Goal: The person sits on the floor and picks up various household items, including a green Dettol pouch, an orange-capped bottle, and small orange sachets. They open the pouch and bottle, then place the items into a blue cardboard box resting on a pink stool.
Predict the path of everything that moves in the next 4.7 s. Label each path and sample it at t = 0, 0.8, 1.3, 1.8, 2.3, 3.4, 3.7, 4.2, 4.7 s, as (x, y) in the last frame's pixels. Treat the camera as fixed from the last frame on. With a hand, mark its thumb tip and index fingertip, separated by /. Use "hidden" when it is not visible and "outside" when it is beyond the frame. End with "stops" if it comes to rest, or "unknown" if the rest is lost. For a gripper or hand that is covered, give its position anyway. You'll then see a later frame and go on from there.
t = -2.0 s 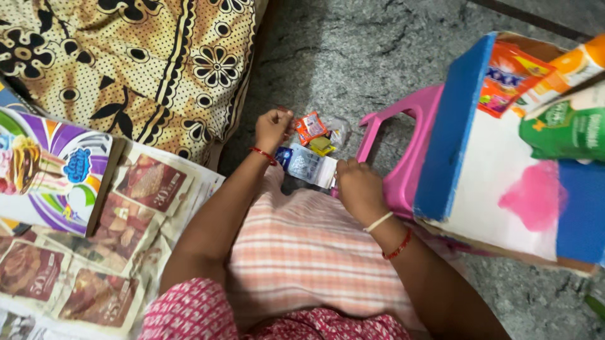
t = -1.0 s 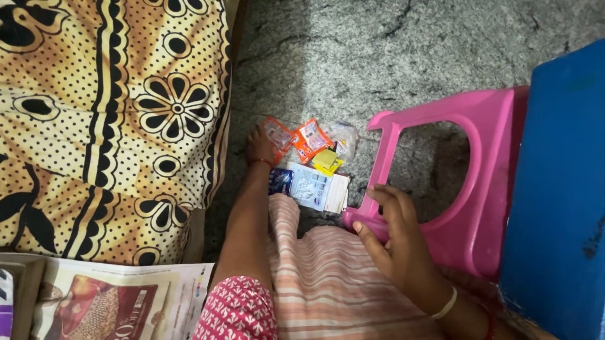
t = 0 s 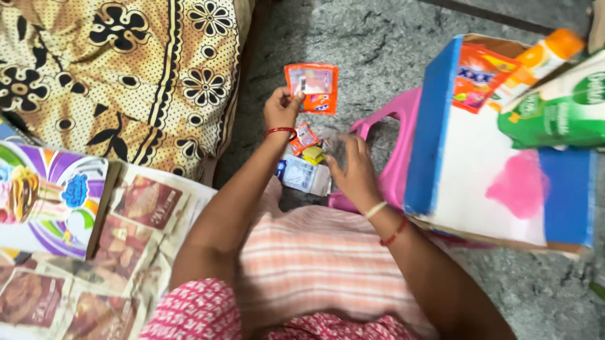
orange XXX detergent sachet: (312, 88) (337, 111) (321, 113) (333, 120) (334, 116) (322, 147) (324, 154) (340, 146) (335, 146)
left hand: (302, 94)/(295, 98) (328, 154)/(314, 130) (314, 139)/(316, 127) (329, 148)/(320, 129) (325, 141)/(324, 131) (317, 141)/(313, 131) (320, 143)/(318, 132) (301, 124)/(313, 133) (308, 127)/(311, 122)
right hand: (328, 159)/(342, 138) (347, 135)/(350, 129) (344, 150)/(350, 136) (344, 143)/(346, 135) (358, 137)/(350, 135) (342, 142)/(350, 127) (338, 139)/(337, 136) (367, 130)/(367, 129) (367, 132)/(365, 128)

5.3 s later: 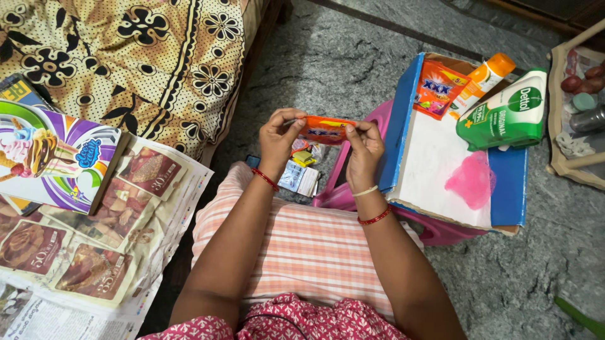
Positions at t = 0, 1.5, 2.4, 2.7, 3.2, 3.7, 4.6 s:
orange XXX detergent sachet: (324, 129) (319, 137) (316, 137) (321, 140) (318, 132) (320, 126) (337, 122)
left hand: (302, 121)/(303, 117) (316, 132)/(315, 128) (305, 124)/(304, 126) (312, 130)/(311, 127) (305, 123)/(310, 123) (311, 136)/(308, 127) (291, 129)/(287, 139)
right hand: (350, 128)/(354, 125) (331, 133)/(335, 130) (334, 131)/(341, 136) (345, 128)/(348, 130) (327, 135)/(327, 127) (320, 143)/(320, 133) (334, 137)/(335, 129)

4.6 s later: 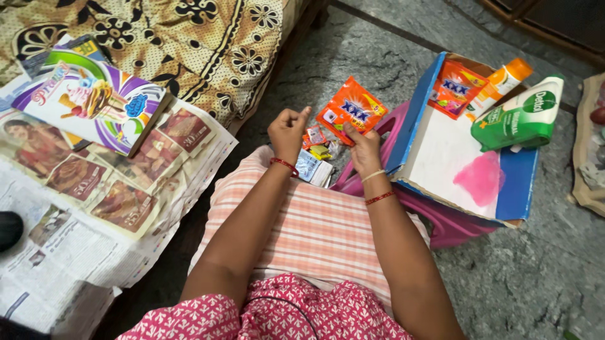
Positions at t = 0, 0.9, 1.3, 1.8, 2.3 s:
left hand: (308, 110)/(303, 120) (304, 117)/(300, 119) (305, 122)/(301, 118) (308, 119)/(303, 115) (310, 120)/(307, 125)

